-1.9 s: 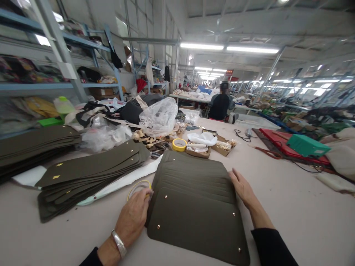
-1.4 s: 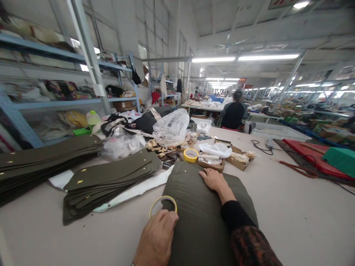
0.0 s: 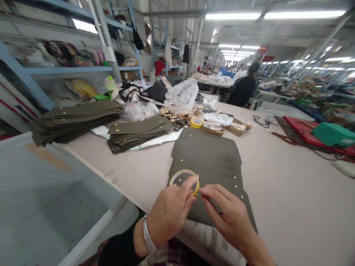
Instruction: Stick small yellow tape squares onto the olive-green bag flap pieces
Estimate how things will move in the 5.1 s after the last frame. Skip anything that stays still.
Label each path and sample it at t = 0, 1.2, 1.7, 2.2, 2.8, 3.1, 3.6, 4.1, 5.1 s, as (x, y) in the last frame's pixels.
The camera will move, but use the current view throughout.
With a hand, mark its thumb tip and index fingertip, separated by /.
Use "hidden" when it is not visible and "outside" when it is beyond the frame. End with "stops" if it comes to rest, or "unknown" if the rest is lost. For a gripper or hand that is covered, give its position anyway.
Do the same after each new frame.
thin yellow tape roll: (184, 184) (213, 199) (213, 198) (213, 198) (204, 190) (212, 200) (214, 203) (215, 192) (208, 189)
olive-green studded flap: (211, 207) (211, 207) (211, 207) (211, 207) (199, 196) (199, 200) stops
small yellow tape square: hidden (252, 222) (247, 217) (249, 218) hidden hidden hidden (238, 231) (238, 231)
small yellow tape square: hidden hidden hidden hidden hidden hidden (237, 202) (251, 194) (237, 190)
left hand: (194, 198)/(199, 178) (224, 219)/(223, 220) (226, 218)/(223, 220) (224, 219)/(223, 220) (212, 208)/(211, 211) (221, 216)/(229, 210) (221, 218)/(227, 218) (227, 206)/(228, 211) (219, 206)/(220, 209)
right hand: (207, 200)/(198, 194) (253, 222)/(252, 229) (250, 224)/(250, 232) (262, 234)/(251, 230) (242, 227)/(238, 232) (241, 220)/(236, 213) (234, 223)/(227, 224) (246, 203)/(244, 209) (244, 205)/(238, 205)

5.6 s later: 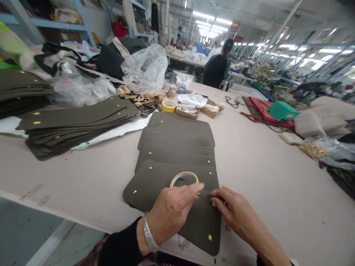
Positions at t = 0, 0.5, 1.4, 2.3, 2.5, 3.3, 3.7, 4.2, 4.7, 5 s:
thin yellow tape roll: (184, 185) (188, 192) (182, 190) (180, 189) (174, 186) (183, 194) (188, 185) (185, 175) stops
small yellow tape square: hidden (203, 201) (215, 197) hidden hidden hidden hidden (213, 198) stops
small yellow tape square: hidden hidden hidden hidden hidden (195, 202) (205, 195) (210, 173) (211, 174) (212, 185)
left hand: (196, 198)/(203, 187) (198, 207)/(203, 206) (195, 213)/(194, 213) (192, 210)/(193, 210) (186, 205)/(188, 204) (194, 210)/(200, 194) (200, 200)/(200, 208) (196, 192)/(195, 193) stops
right hand: (215, 199)/(212, 201) (208, 209)/(203, 213) (217, 196)/(219, 205) (218, 202)/(211, 203) (215, 196)/(212, 201) (202, 210)/(195, 210) (208, 197)/(206, 201) (212, 174)/(211, 178) (217, 171)/(216, 165) (214, 176)/(208, 178)

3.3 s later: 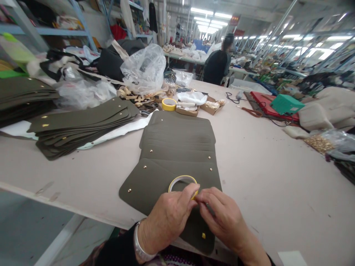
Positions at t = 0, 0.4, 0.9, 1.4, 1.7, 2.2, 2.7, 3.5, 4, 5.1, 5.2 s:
thin yellow tape roll: (183, 188) (188, 180) (186, 171) (185, 172) (185, 171) (186, 170) (191, 175) (186, 166) stops
small yellow tape square: (195, 196) (205, 189) (211, 169) (211, 169) (212, 180) (214, 202) stops
small yellow tape square: hidden hidden hidden hidden hidden hidden (204, 183) (214, 171) (211, 185) hidden hidden
left hand: (194, 203)/(200, 188) (200, 194)/(200, 202) (197, 187)/(196, 189) (197, 187)/(196, 189) (196, 186)/(196, 189) (197, 180)/(203, 175) (200, 186)/(204, 185) (197, 176)/(198, 179) (198, 180)/(198, 184) (198, 178)/(199, 182) (198, 177)/(201, 181)
right hand: (202, 203)/(195, 203) (208, 191)/(206, 195) (212, 169)/(211, 173) (217, 167)/(216, 161) (214, 172)/(209, 173) (216, 178)/(212, 180) (211, 187)/(205, 187) (215, 170)/(215, 174) (214, 185)/(213, 191) stops

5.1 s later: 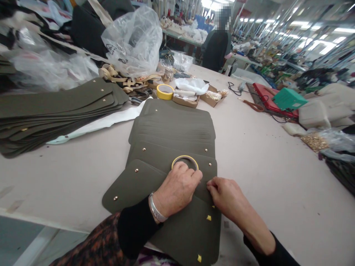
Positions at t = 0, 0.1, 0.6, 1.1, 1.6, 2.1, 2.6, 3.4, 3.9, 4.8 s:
thin yellow tape roll: (185, 167) (186, 167) (191, 175) (188, 168) (187, 164) (187, 163) (185, 164) (192, 168) (191, 161) (180, 159)
small yellow tape square: hidden hidden (211, 187) (211, 179) (210, 163) (210, 163) (210, 169) (212, 185) stops
left hand: (196, 180)/(197, 184) (197, 180)/(199, 183) (204, 188)/(213, 168) (201, 181)/(200, 185) (198, 180)/(198, 183) (197, 179)/(197, 182) (196, 178)/(195, 181) (204, 180)/(210, 160) (205, 174)/(204, 176) (192, 171)/(192, 174)
right hand: (212, 185)/(210, 192) (212, 184)/(208, 190) (214, 189)/(207, 185) (212, 183)/(207, 185) (211, 165)/(209, 168) (214, 162)/(216, 155) (209, 163)/(207, 165) (218, 178)/(213, 172) (216, 176)/(209, 176) (208, 167)/(208, 172)

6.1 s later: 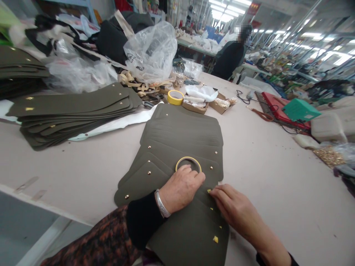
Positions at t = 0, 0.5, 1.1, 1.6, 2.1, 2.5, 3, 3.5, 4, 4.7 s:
thin yellow tape roll: (188, 168) (192, 169) (198, 175) (197, 167) (192, 165) (190, 165) (190, 167) (187, 170) (196, 176) (203, 172)
small yellow tape square: hidden hidden (220, 188) (218, 175) (212, 166) (211, 166) hidden hidden hidden (216, 201)
left hand: (198, 182)/(200, 186) (201, 181)/(205, 183) (209, 190)/(214, 184) (210, 178)/(208, 183) (203, 181)/(202, 183) (201, 180)/(201, 183) (199, 182)/(199, 184) (198, 182)/(199, 185) (208, 188)/(215, 171) (213, 183)/(211, 187)
right hand: (218, 197)/(211, 197) (212, 190)/(208, 192) (217, 191)/(212, 193) (213, 173)/(213, 180) (213, 169)/(211, 171) (217, 167)/(217, 161) (213, 173)/(208, 176) (212, 181)/(210, 188) (217, 191)/(211, 186) (222, 180)/(221, 185)

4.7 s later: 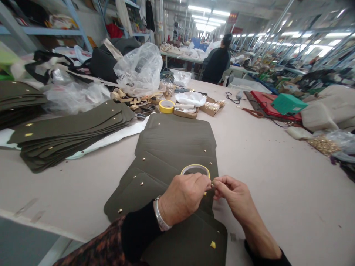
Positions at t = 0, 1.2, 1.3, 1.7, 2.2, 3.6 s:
thin yellow tape roll: (195, 175) (185, 171) (185, 171) (187, 172) (193, 178) (192, 173)
left hand: (205, 185)/(204, 189) (197, 182)/(196, 183) (196, 182)/(196, 183) (198, 181)/(198, 183) (204, 190)/(210, 175) (205, 185)/(204, 190)
right hand: (214, 181)/(215, 186) (216, 190)/(210, 191) (214, 185)/(211, 189) (213, 194)/(215, 207) (211, 189)/(204, 188) (210, 186)/(208, 190)

